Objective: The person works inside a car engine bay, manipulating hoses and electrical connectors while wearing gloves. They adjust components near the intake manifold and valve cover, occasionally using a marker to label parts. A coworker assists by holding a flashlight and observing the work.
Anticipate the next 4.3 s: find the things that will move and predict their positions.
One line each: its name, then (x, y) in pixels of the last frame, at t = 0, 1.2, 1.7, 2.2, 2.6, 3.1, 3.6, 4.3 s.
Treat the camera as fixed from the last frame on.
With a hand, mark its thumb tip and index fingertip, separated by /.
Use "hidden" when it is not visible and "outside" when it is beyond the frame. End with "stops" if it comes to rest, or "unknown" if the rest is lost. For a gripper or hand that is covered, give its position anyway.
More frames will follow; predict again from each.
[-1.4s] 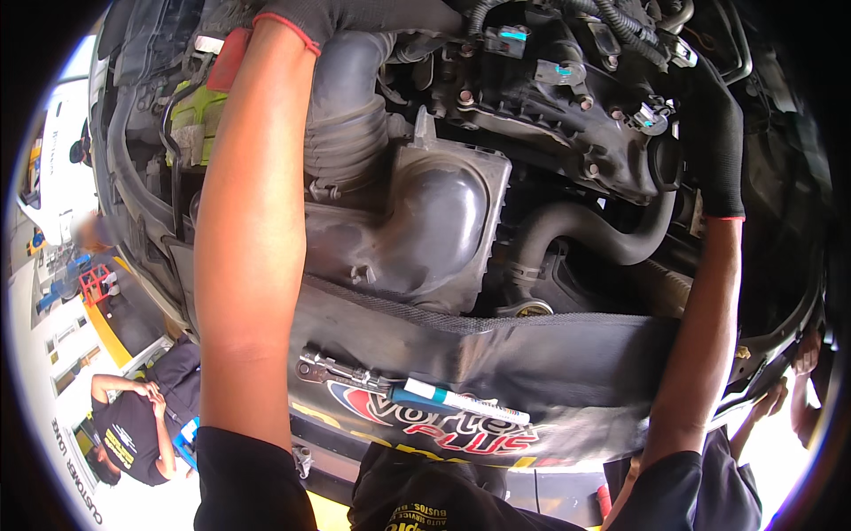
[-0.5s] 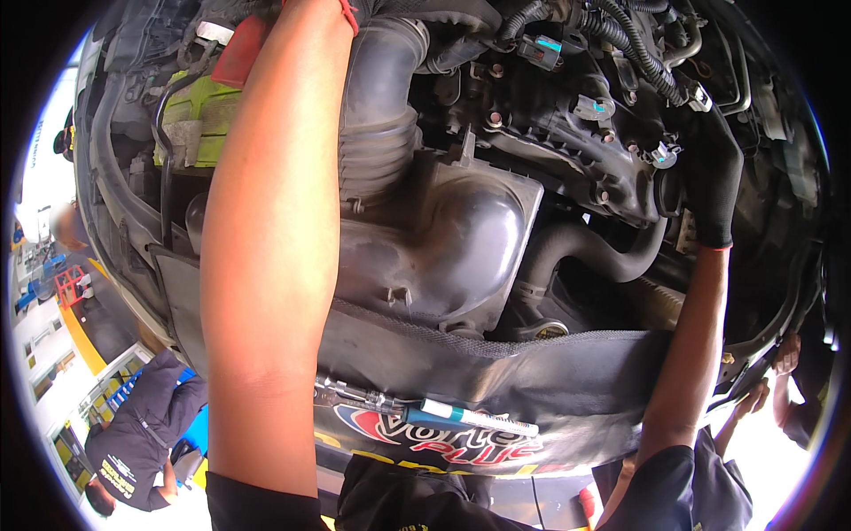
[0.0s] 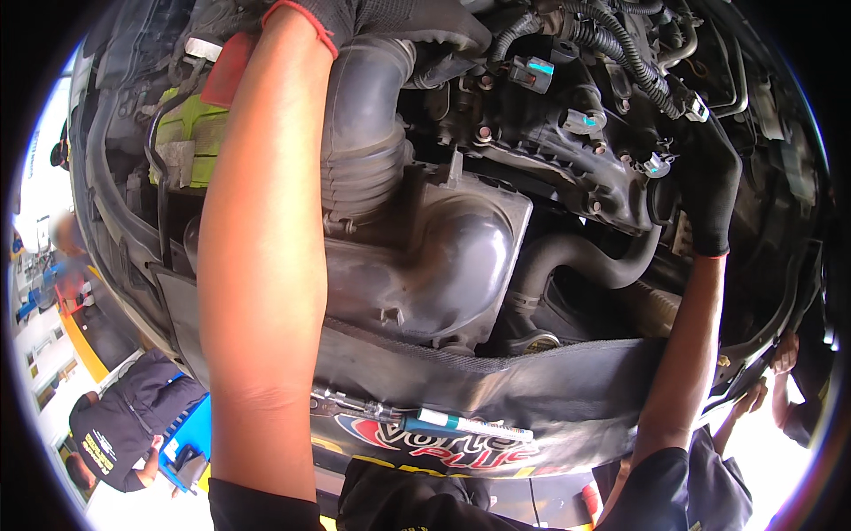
left hand: (479, 45)/(468, 11) (482, 45)/(478, 8) (463, 74)/(442, 24) (458, 52)/(435, 26) (460, 44)/(443, 22) (441, 31)/(455, 17) (338, 18)/(391, 4) outside

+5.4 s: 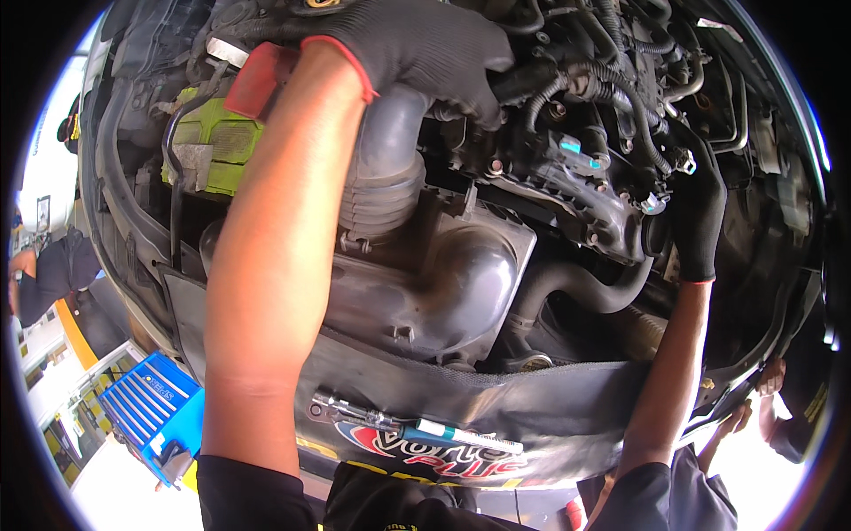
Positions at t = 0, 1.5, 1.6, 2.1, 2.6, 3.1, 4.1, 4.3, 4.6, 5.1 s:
left hand: (487, 113)/(473, 71) (458, 112)/(467, 67) (477, 113)/(467, 67) (528, 32)/(513, 20) outside outside outside outside outside outside
right hand: (683, 172)/(676, 121) (673, 165)/(674, 120) (672, 164)/(676, 123) (677, 164)/(669, 141) (673, 158)/(669, 132) (677, 180)/(669, 128) (678, 183)/(667, 128) (678, 184)/(666, 128) (674, 184)/(666, 130) (674, 147)/(681, 128)

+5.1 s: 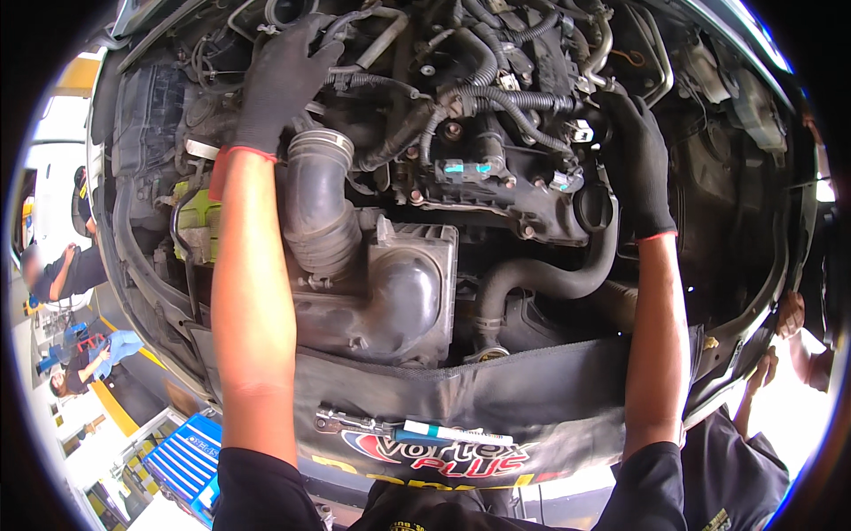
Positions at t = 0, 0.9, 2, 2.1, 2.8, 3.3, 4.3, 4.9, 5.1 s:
left hand: (352, 51)/(337, 23) (467, 57)/(471, 33) (448, 47)/(445, 39) (447, 47)/(445, 39) (415, 50)/(421, 32) (417, 59)/(429, 30) (458, 84)/(436, 44) (446, 101)/(423, 59) (443, 101)/(421, 61)
right hand: (599, 118)/(601, 96) (599, 109)/(599, 92) (627, 101)/(597, 104) (642, 98)/(608, 99) (700, 117)/(682, 107) (689, 135)/(673, 120) (582, 117)/(586, 90) (572, 118)/(582, 102) (575, 116)/(586, 106)

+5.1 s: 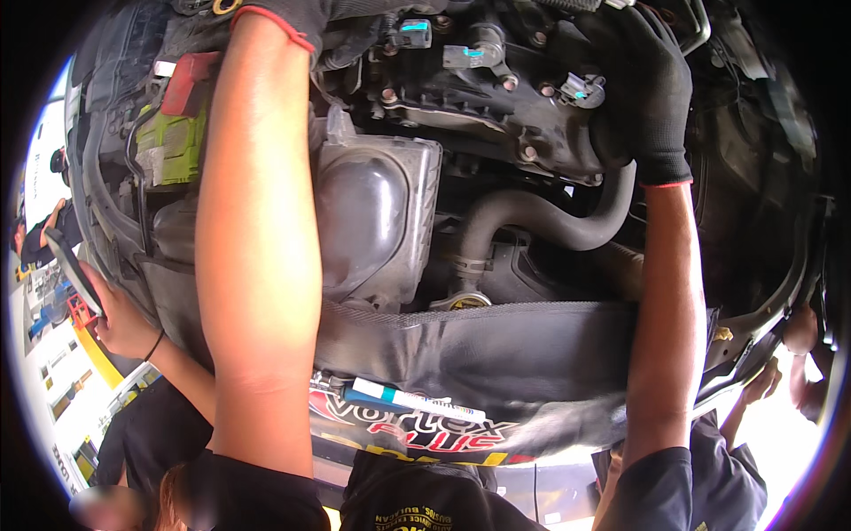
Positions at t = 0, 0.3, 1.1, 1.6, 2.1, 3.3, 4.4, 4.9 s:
black corrugated wiring harness with connectors: hidden hidden (501, 7) hidden hidden hidden (483, 15) (474, 19)
left hand: outside outside (459, 6)/outside outside outside outside outside outside
right hand: (599, 29)/(612, 24) (621, 16)/(618, 8) (592, 30)/(589, 23) (638, 11)/(646, 16) (620, 7)/(629, 17) (601, 27)/(603, 5) (554, 42)/(568, 14) (557, 31)/(570, 23)

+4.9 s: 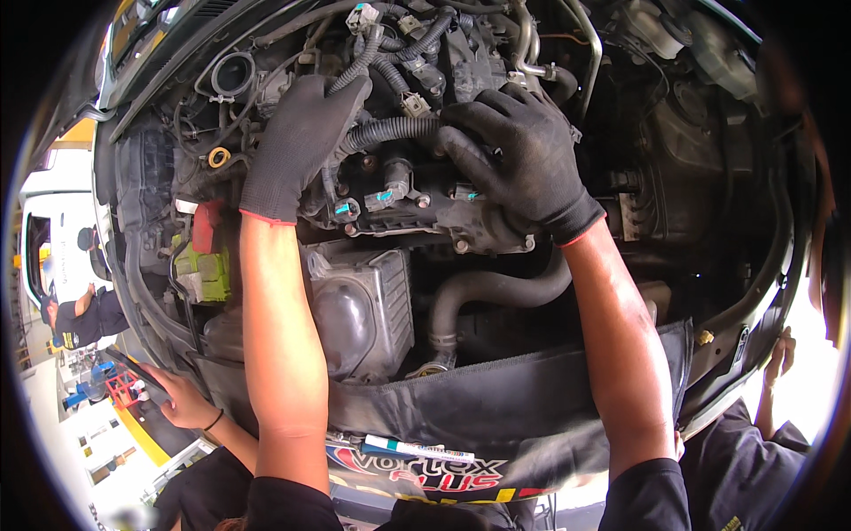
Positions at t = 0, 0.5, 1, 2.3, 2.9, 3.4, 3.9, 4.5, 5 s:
black corrugated wiring harness with connectors: (406, 129) (403, 128) (401, 143) hidden hidden hidden (427, 106) (401, 113) (439, 116)
left hand: (368, 80)/(336, 108) (357, 98)/(343, 89) (368, 87)/(346, 108) (380, 68)/(366, 64) (370, 87)/(354, 80) (367, 90)/(350, 81) (367, 77)/(350, 70) (383, 86)/(349, 71) (361, 66)/(344, 26)
right hand: (445, 140)/(460, 122) (450, 143)/(457, 114) (457, 143)/(470, 136) (469, 105)/(468, 91) (468, 121)/(459, 94) (472, 118)/(462, 91) (465, 121)/(454, 95) (477, 107)/(466, 83) (616, 65)/(616, 55)

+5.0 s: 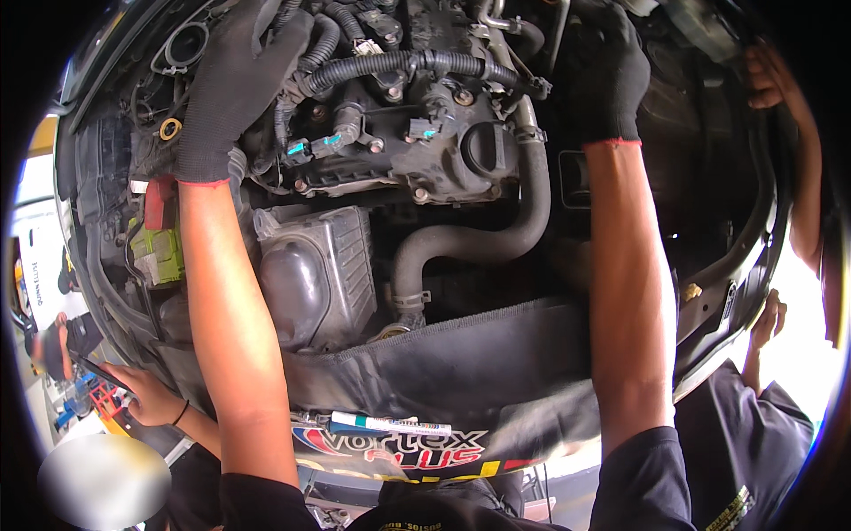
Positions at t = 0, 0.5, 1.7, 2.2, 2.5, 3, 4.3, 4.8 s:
white paint marker: (396, 425) (396, 425) (396, 425) (396, 425) (396, 425) outside (751, 481) (508, 8)
white marker cap: (344, 418) (344, 418) (344, 418) (344, 418) (344, 418) hidden outside hidden
black corrugated wiring harness with connectors: (392, 61) (391, 61) (385, 99) (368, 79) stops
left hand: (311, 13)/outside (331, 13)/(338, 12) (332, 88)/(347, 80) (199, 194)/(197, 136) (303, 462)/(298, 437) outside outside (338, 143)/(318, 75)
right hand: (584, 13)/(584, 5) (566, 13)/(566, 11) (407, 73)/(429, 84) (415, 59)/(407, 35) (407, 405)/(404, 370) outside unknown

